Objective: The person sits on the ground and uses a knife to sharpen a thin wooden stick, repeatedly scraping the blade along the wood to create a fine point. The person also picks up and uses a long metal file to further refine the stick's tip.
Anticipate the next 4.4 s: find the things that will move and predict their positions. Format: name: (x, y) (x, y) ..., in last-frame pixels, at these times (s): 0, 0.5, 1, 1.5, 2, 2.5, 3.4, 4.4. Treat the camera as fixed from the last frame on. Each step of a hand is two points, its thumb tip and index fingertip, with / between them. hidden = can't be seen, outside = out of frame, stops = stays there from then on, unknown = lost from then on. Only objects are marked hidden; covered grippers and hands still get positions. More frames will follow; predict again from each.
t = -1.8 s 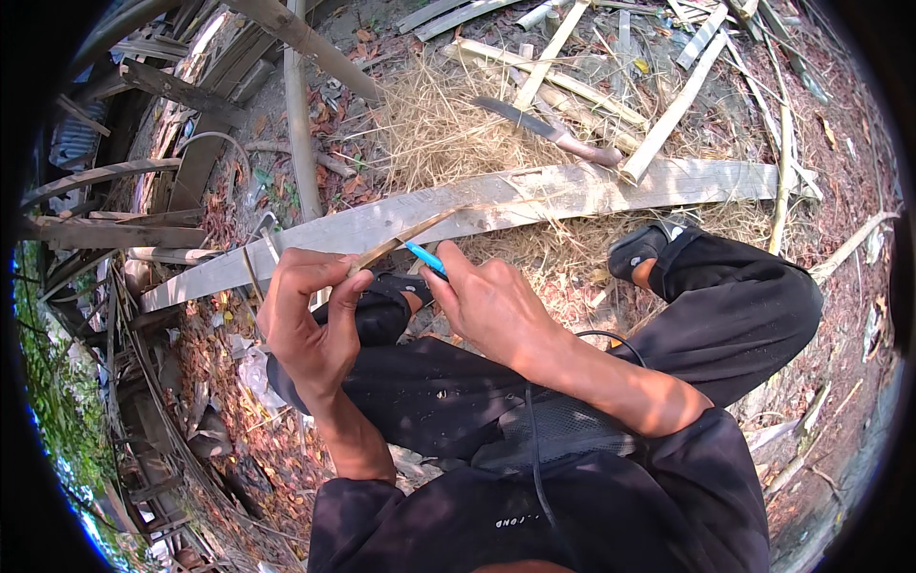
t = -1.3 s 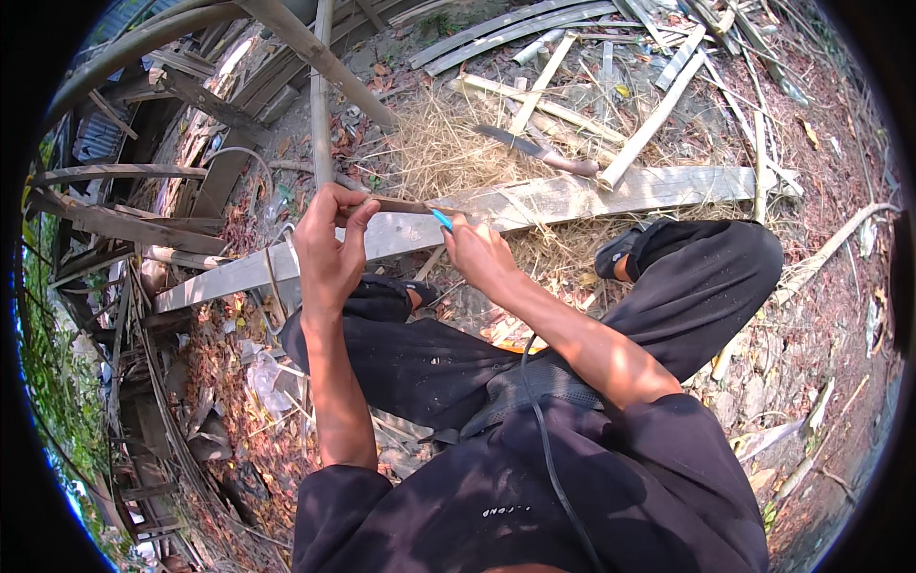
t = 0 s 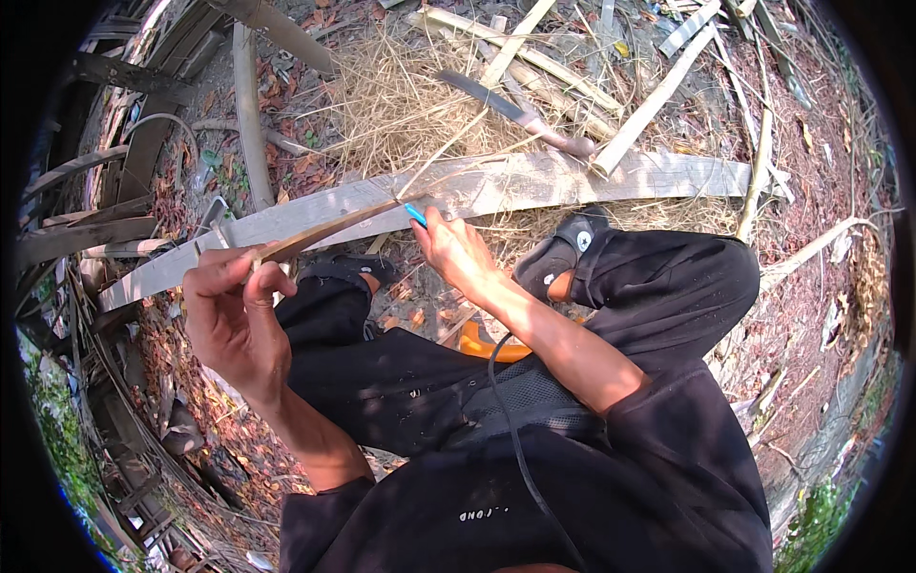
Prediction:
thin flat bamboo stick: (332, 226) (327, 244) (336, 260) (329, 254) (330, 257) (359, 280) (336, 264) (289, 287)
blue utility knife: (415, 215) (409, 200) (410, 206) (422, 202) (422, 203) (422, 225) (444, 214) (360, 287)
left hand: (250, 263)/(236, 262) (274, 270)/(259, 265) (275, 295)/(262, 293) (263, 302)/(245, 305) (278, 320)/(257, 316) (341, 348)/(304, 338) (279, 350)/(256, 342) (257, 318)/(252, 329)
right hand: (412, 227)/(430, 226) (420, 213)/(428, 212) (416, 222)/(430, 222) (430, 218)/(441, 222) (428, 221)/(441, 226) (431, 237)/(446, 232) (444, 225)/(458, 220) (367, 313)/(386, 300)

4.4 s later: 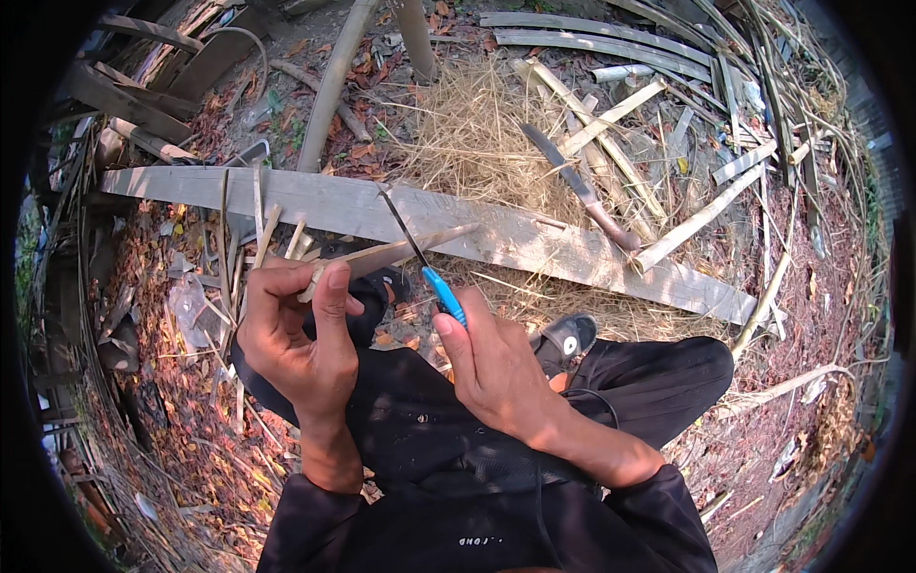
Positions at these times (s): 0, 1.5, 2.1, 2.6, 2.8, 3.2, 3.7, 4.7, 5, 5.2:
thin flat bamboo stick: (389, 254) (418, 260) (422, 281) (413, 263) (418, 267) (429, 265) (425, 264) (427, 265) (429, 259) (415, 258)
blue utility knife: (439, 288) (494, 290) (476, 268) (488, 247) (453, 269) (478, 257) (485, 247) (487, 250) (492, 262) (471, 248)
left hand: (334, 269)/(319, 278) (376, 268)/(351, 277) (393, 278)/(365, 283) (358, 276)/(344, 281) (359, 279)/(344, 283) (367, 283)/(352, 282) (371, 276)/(358, 277) (374, 279)/(360, 272) (369, 279)/(355, 271) (351, 273)/(339, 272)
right hand: (441, 316)/(456, 311) (497, 301)/(507, 305) (475, 289)/(487, 290) (489, 275)/(498, 281) (470, 286)/(481, 290) (484, 275)/(494, 278) (489, 265)/(498, 267) (489, 267)/(501, 271) (488, 275)/(499, 281) (479, 265)/(488, 270)

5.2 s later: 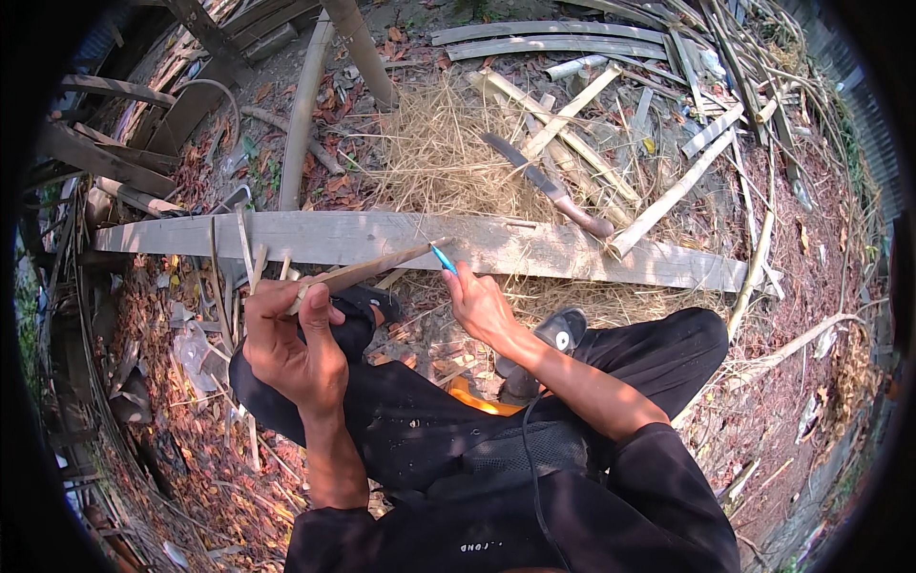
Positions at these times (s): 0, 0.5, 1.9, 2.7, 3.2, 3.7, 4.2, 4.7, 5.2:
thin flat bamboo stick: (369, 268) (364, 261) (345, 272) (363, 271) (384, 282) (371, 271) (363, 264) (363, 266) (359, 259)
blue utility knife: (444, 259) (479, 266) (415, 294) (393, 305) (456, 291) (479, 302) (418, 294) (459, 277) (458, 260)
left hand: (316, 288)/(307, 289) (313, 270)/(305, 279) (306, 283)/(306, 282) (317, 292)/(306, 280) (349, 300)/(338, 290) (322, 291)/(316, 283) (303, 285)/(302, 279) (310, 280)/(300, 275) (295, 281)/(290, 278)
right hand: (452, 274)/(464, 278) (476, 271)/(486, 274) (429, 336)/(424, 324) (409, 343)/(431, 343) (459, 309)/(476, 322) (479, 307)/(493, 324) (428, 316)/(444, 325) (462, 295)/(474, 313) (462, 280)/(472, 299)

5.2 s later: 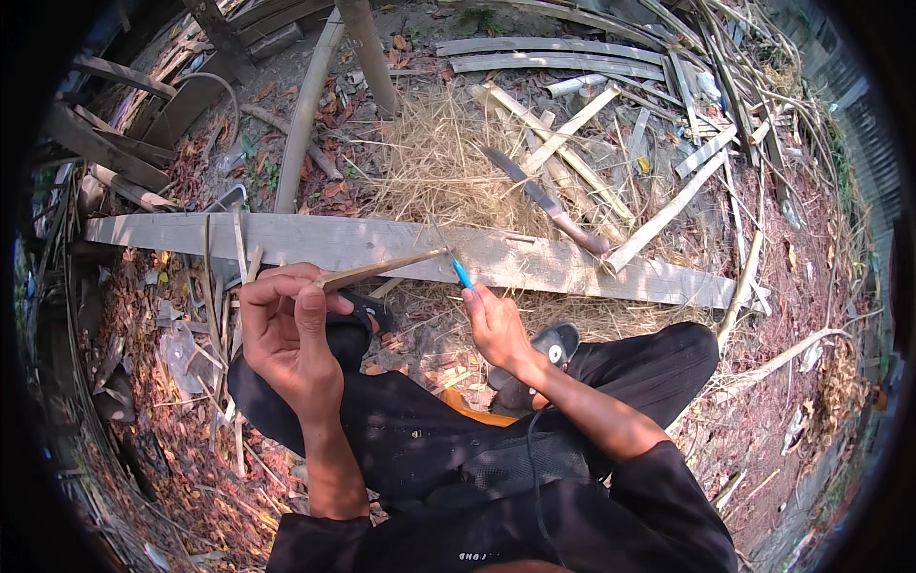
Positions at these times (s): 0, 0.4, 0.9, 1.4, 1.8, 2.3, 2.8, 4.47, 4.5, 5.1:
thin flat bamboo stick: (381, 266) (374, 263) (394, 268) (390, 273) (390, 268) (388, 262) (388, 266) (442, 241) (443, 235) (387, 227)
blue utility knife: (461, 272) (454, 277) (442, 288) (438, 278) (453, 271) (460, 276) (471, 276) (493, 194) (489, 190) (494, 257)
left hand: (314, 286)/(306, 283) (326, 293)/(305, 276) (334, 289)/(313, 277) (334, 282)/(317, 265) (332, 277)/(312, 264) (322, 286)/(311, 271) (316, 277)/(304, 270) (481, 363)/(469, 337) (488, 371)/(483, 342) (334, 154)/(320, 107)
right hand: (465, 292)/(473, 311) (464, 297)/(475, 318) (446, 304)/(458, 321) (448, 299)/(460, 309) (466, 287)/(473, 303) (462, 286)/(473, 295) (471, 287)/(476, 300) (465, 218)/(452, 242) (461, 219)/(452, 236) (484, 281)/(482, 272)

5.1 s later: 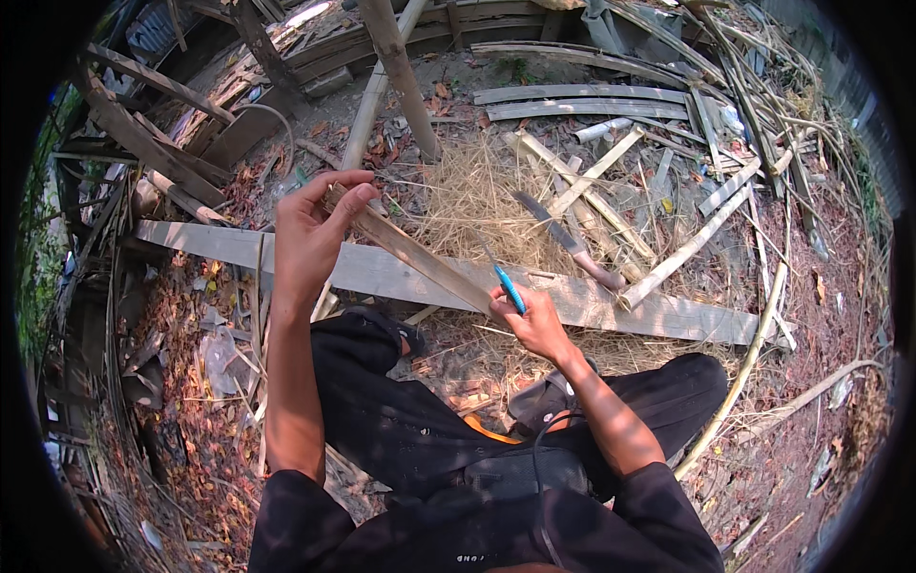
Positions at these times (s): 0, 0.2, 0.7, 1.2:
thin flat bamboo stick: (412, 252) (426, 261) (437, 267) (435, 300)
blue utility knife: (507, 285) (523, 272) (497, 269) (451, 332)
left hand: (370, 192)/(361, 156) (388, 221)/(381, 172) (398, 278)/(394, 261) (393, 316)/(385, 300)
right hand: (496, 306)/(496, 298) (507, 294)/(508, 288) (493, 302)/(499, 294) (454, 357)/(467, 347)

